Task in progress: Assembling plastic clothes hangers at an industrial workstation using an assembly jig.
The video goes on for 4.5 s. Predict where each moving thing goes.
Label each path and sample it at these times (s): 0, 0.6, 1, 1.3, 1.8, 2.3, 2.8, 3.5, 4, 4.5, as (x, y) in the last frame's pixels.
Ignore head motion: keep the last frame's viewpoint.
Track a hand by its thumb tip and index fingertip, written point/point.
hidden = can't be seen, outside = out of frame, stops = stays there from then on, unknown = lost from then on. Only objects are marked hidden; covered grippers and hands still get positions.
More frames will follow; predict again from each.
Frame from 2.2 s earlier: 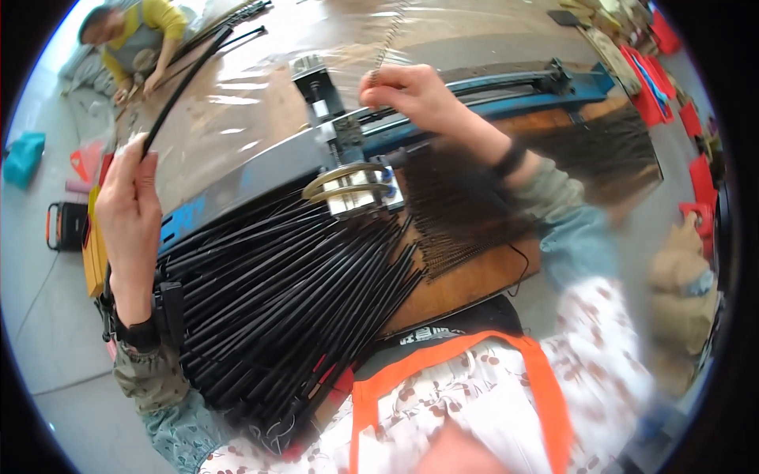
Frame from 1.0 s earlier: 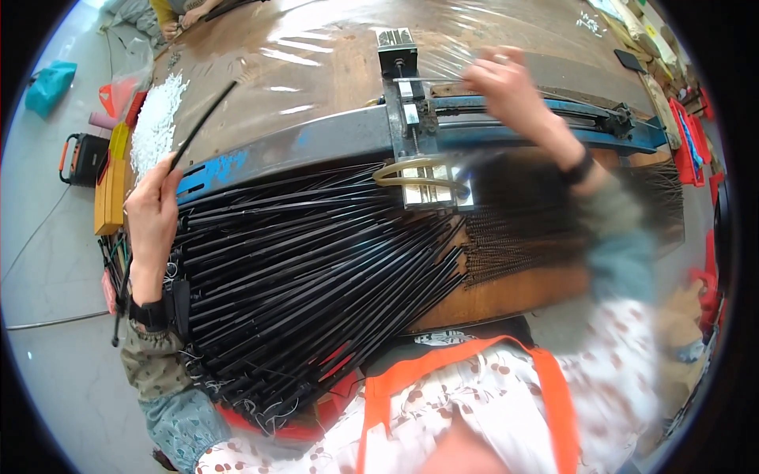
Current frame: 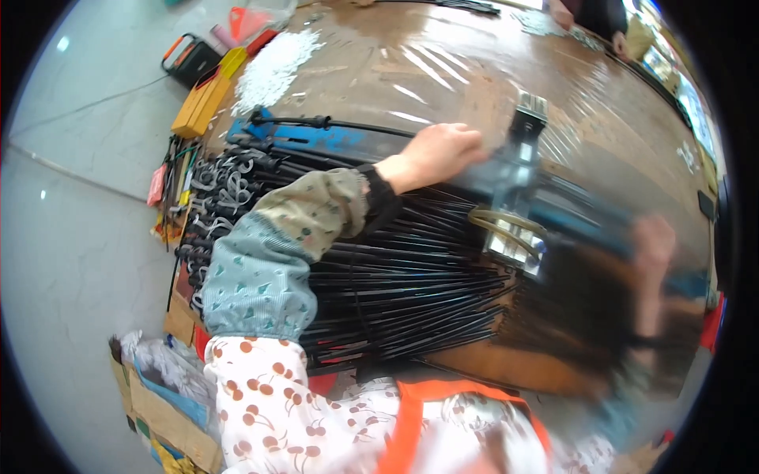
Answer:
black telescopic rod with handle: (401, 133) (430, 140) (440, 139) (412, 107) (445, 75) (445, 75) (445, 75) hidden hidden hidden
black telescopic rod with handle: hidden hidden hidden hidden hidden (416, 255) (436, 274) (557, 152) (506, 143) (382, 74)
long thin coil spring: hidden hidden hidden hidden hidden (597, 328) (593, 334) (646, 272) (635, 255) (600, 151)
left hand: (479, 154)/(467, 149) (463, 144)/(456, 142) (467, 140)/(459, 139) (424, 122)/(428, 120) (441, 233)/(445, 221) (424, 264)/(435, 258) (456, 291)/(476, 280) (567, 185)/(591, 177) (523, 170)/(558, 165) (412, 91)/(429, 76)
right hand: (642, 231)/(643, 219) (561, 250)/(568, 237) (572, 248)/(573, 244) (607, 263)/(605, 262) (570, 281)/(571, 271) (521, 294)/(522, 278) (535, 315)/(539, 294) (627, 257)/(642, 241) (608, 254)/(628, 229) (618, 227)/(624, 213)

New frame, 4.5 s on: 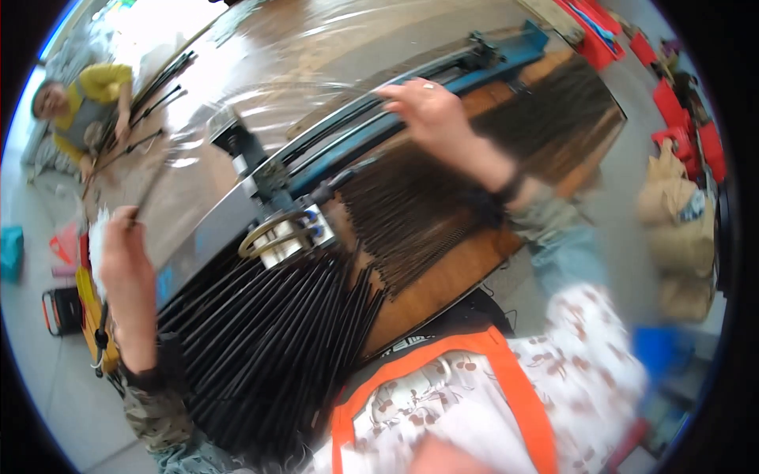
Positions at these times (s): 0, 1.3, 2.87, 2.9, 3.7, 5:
black telescopic rod with handle: (126, 230) (206, 207) (228, 209) (227, 210) (162, 195) (162, 195)
left hand: (138, 229)/(135, 209) (214, 207)/(209, 202) (239, 193)/(234, 201) (240, 194)/(236, 200) (277, 313)/(266, 308) (269, 221)/(286, 192)
right hand: (386, 108)/(379, 92) (451, 58)/(450, 56) (371, 181)/(361, 171) (371, 181)/(361, 172) (379, 217)/(377, 208) (436, 160)/(437, 124)

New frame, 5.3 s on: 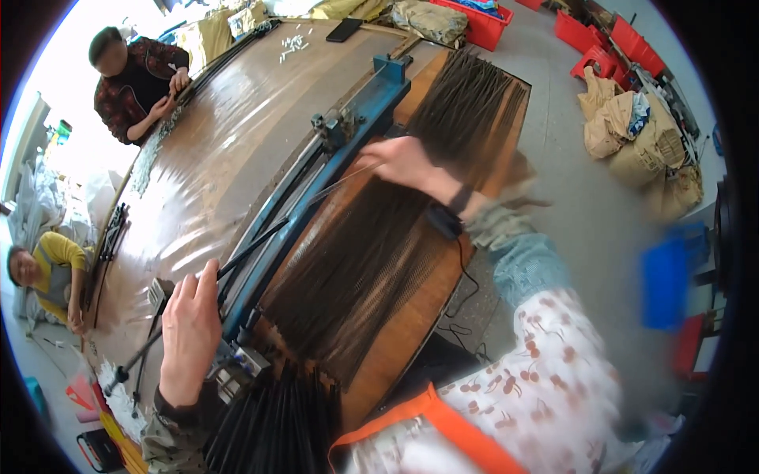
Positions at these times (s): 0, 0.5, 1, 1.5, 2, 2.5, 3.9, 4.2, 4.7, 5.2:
black telescopic rod with handle: (192, 301) (193, 298) (180, 348) (110, 399) (149, 444) (156, 437) (192, 361) (194, 368) hidden hidden
long thin coil spring: (379, 162) (368, 167) (313, 249) (190, 246) (126, 266) (235, 240) hidden hidden hidden hidden
left hand: (211, 295)/(213, 266) (225, 289)/(229, 261) (197, 349)/(201, 318) (121, 399)/(114, 390) (143, 452)/(134, 446) (151, 440)/(142, 433) (190, 348)/(190, 353) (187, 347)/(185, 353) (206, 397)/(201, 399) (323, 420)/(315, 426)
right hand: (355, 168)/(348, 150) (329, 187)/(319, 160) (273, 286)/(261, 267) (272, 232)/(260, 220) (175, 340)/(174, 334) (226, 243)/(224, 246) (283, 291)/(266, 284) (278, 298)/(263, 296) (359, 350)/(344, 344) (319, 353)/(314, 348)

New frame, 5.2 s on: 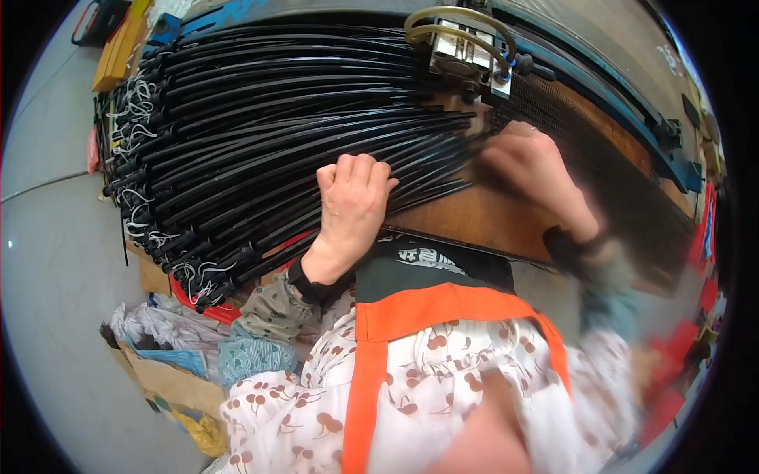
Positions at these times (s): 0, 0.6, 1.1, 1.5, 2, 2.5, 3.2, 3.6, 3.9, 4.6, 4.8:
black telescopic rod with handle: hidden (360, 197) (370, 192) (377, 190) (380, 166) (541, 28) outside outside hidden outside outside
long thin coil spring: hidden hidden (566, 151) (578, 150) (595, 148) (647, 216) (652, 188) (647, 128) (607, 0) outside (571, 26)
left hand: (392, 182)/(385, 176) (406, 189)/(423, 162) (454, 176)/(455, 172) (490, 186)/(485, 176) (513, 169)/(516, 153) (556, 51)/(594, 57) (553, 18)/(587, 33) outside unknown
right hand: (491, 151)/(490, 142) (524, 135)/(513, 128) (560, 157)/(548, 128) (557, 155)/(541, 130) (584, 139)/(583, 121) (616, 146)/(639, 127) (624, 143)/(635, 130) (623, 106)/(642, 89) (586, 60)/(583, 51) outside (528, 4)/outside

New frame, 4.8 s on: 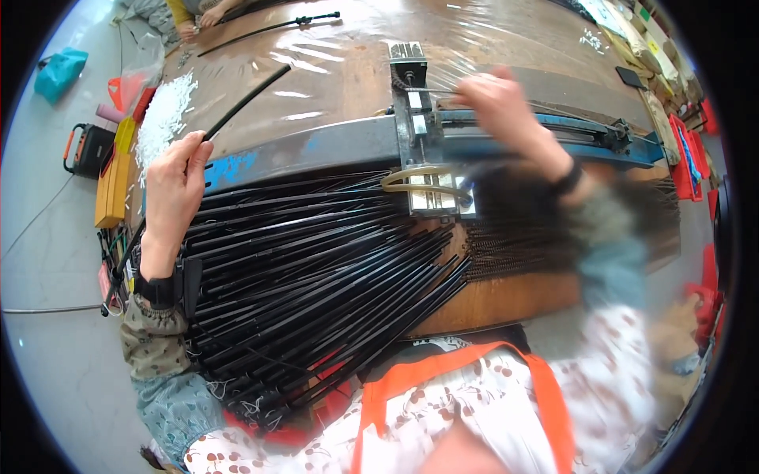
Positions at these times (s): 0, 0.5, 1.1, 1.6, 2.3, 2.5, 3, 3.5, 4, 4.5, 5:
black telescopic rod with handle: (190, 152) (287, 134) (292, 137) (293, 137) (281, 109) (241, 99) (248, 90) (256, 81) (264, 72) stops
black telescopic rod with handle: hidden hidden hidden hidden hidden hidden hidden (373, 331) (424, 197) (506, 126) (483, 122)
long thin coil spring: hidden hidden hidden hidden hidden hidden hidden hidden (582, 229) (620, 198) (611, 198)
left hand: (206, 146)/(201, 138) (364, 124)/(345, 123) (378, 121)/(361, 128) (375, 121)/(361, 124) (341, 114)/(337, 109) (293, 99)/(294, 93) (397, 310)/(387, 307) (405, 315)/(411, 294) (427, 205)/(449, 189) (515, 135)/(533, 124) (489, 134)/(515, 121)
right hand: (465, 96)/(460, 92) (583, 126)/(584, 124) (584, 122)/(584, 118) (539, 160)/(535, 143) (498, 212)/(498, 185) (485, 291)/(484, 269) (465, 253)/(465, 247) (483, 244)/(475, 243) (541, 219)/(559, 191) (592, 177)/(603, 155) (562, 187)/(585, 152)

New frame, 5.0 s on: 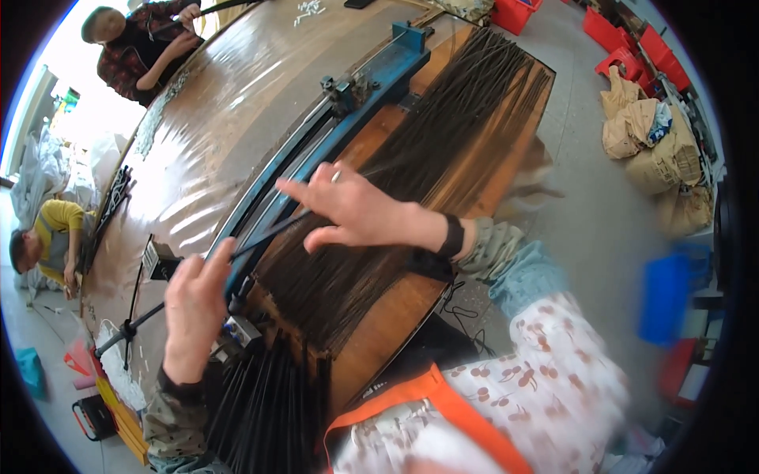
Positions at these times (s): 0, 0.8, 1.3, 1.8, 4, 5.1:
black telescopic rod with handle: (199, 281) (103, 385) (142, 421) (146, 414) (152, 344) hidden
long thin coil spring: (374, 172) (182, 214) (121, 245) (232, 196) hidden hidden
left hand: (216, 274)/(219, 246) (103, 379)/(94, 369) (141, 418)/(131, 408) (150, 401)/(138, 389) (187, 356)/(182, 355) (315, 397)/(306, 392)
right hand: (312, 229)/(292, 185) (246, 224)/(238, 215) (167, 307)/(162, 302) (228, 210)/(226, 210) (343, 320)/(337, 317) (306, 333)/(300, 328)

